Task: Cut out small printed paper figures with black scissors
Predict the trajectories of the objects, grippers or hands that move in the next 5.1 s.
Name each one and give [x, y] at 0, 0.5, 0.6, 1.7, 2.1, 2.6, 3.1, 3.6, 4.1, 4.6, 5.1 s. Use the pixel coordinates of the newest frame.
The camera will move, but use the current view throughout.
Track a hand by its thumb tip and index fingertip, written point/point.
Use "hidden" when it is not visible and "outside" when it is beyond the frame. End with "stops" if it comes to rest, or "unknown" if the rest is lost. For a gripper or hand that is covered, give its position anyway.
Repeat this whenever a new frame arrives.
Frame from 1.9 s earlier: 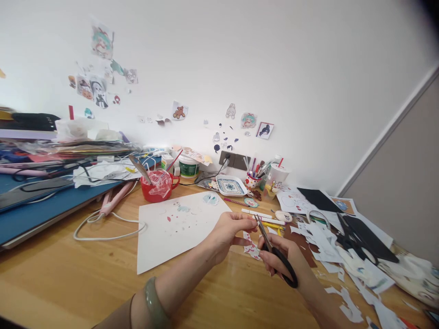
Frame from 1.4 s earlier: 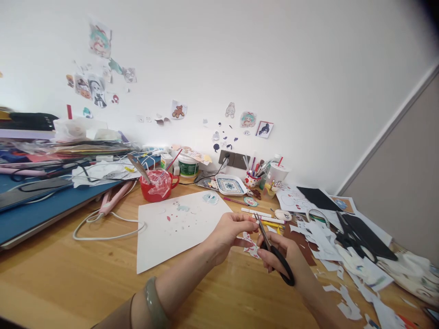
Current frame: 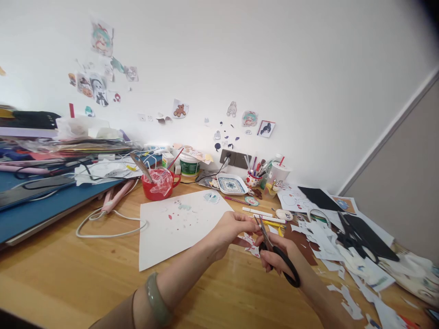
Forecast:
left hand: [261, 228]/[259, 231] [257, 218]/[256, 222] [256, 217]/[255, 221] [262, 228]/[258, 231] stops
right hand: [258, 250]/[260, 247] [261, 251]/[262, 249] [261, 250]/[262, 250] [264, 257]/[264, 253] [263, 258]/[263, 252] [263, 256]/[263, 254] [263, 255]/[263, 254] [263, 253]/[264, 253] [260, 255]/[263, 252] [260, 253]/[262, 251] [261, 252]/[262, 253]

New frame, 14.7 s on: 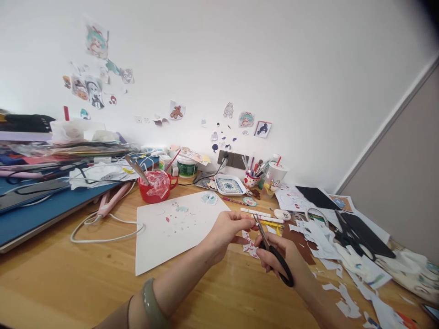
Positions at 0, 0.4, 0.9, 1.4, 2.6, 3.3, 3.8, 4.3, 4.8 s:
black-handled scissors: [269, 248] [269, 247] [268, 247] [268, 247] [263, 247] [265, 246] [277, 233] [286, 226] [286, 229]
tiny red paper cutout: [255, 221] [256, 221] [255, 221] [255, 220] [172, 236] hidden hidden hidden hidden
left hand: [257, 222]/[257, 226] [257, 222]/[257, 226] [256, 222]/[257, 226] [257, 221]/[257, 225] [176, 232]/[174, 235] [169, 219]/[168, 222] [219, 295]/[217, 299] [255, 277]/[253, 274] [261, 272]/[261, 273]
right hand: [255, 250]/[256, 249] [254, 252]/[258, 252] [255, 251]/[258, 251] [255, 251]/[259, 251] [248, 251]/[255, 253] [251, 248]/[256, 251] [263, 231]/[265, 228] [276, 222]/[275, 222] [274, 222]/[274, 222]

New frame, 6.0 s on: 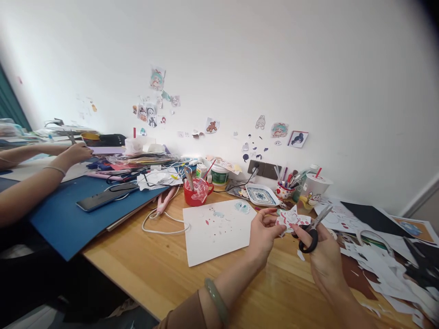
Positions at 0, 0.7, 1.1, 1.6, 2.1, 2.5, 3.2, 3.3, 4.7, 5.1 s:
black-handled scissors: [312, 231] [324, 234] [340, 236] [314, 238] [325, 239] [338, 235] [340, 236] [342, 236] [328, 242] [301, 251]
paper scrap printed with red figures: [292, 220] [295, 224] [290, 215] [290, 212] [297, 230] [294, 218] [309, 227] [309, 227] [297, 212] [292, 208]
left hand: [291, 226]/[279, 212] [285, 222]/[281, 222] [282, 218]/[275, 216] [289, 224]/[284, 225] [294, 227]/[286, 225] [288, 222]/[280, 223] [294, 231]/[290, 231] [294, 231]/[290, 229] [292, 224]/[286, 222] [287, 221]/[283, 222]
right hand: [294, 224]/[300, 221] [307, 228]/[312, 222] [323, 229]/[320, 222] [297, 234]/[300, 225] [310, 241]/[311, 229] [319, 229]/[319, 221] [320, 230]/[324, 222] [321, 230]/[326, 223] [313, 231]/[308, 229] [287, 245]/[282, 240]

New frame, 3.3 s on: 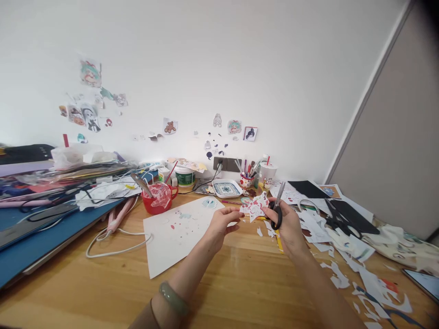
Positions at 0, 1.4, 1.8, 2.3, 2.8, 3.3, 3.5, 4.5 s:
black-handled scissors: [276, 207] [267, 215] [251, 228] [253, 226] stops
paper scrap printed with red figures: [254, 207] [243, 196] [239, 194] [240, 198] [241, 197] [244, 196] [244, 197] [251, 208]
left hand: [244, 213]/[243, 212] [240, 208]/[238, 207] [237, 206]/[236, 207] [241, 210]/[242, 211] [240, 210]/[241, 212] [240, 209]/[240, 210] [240, 209]/[239, 210] [237, 206]/[236, 207]
right hand: [263, 206]/[267, 200] [256, 209]/[255, 209] [239, 227]/[238, 223] [241, 225]/[241, 226] [244, 227]/[244, 229] [244, 228]/[244, 227] [243, 227]/[244, 228] [245, 230]/[247, 233]

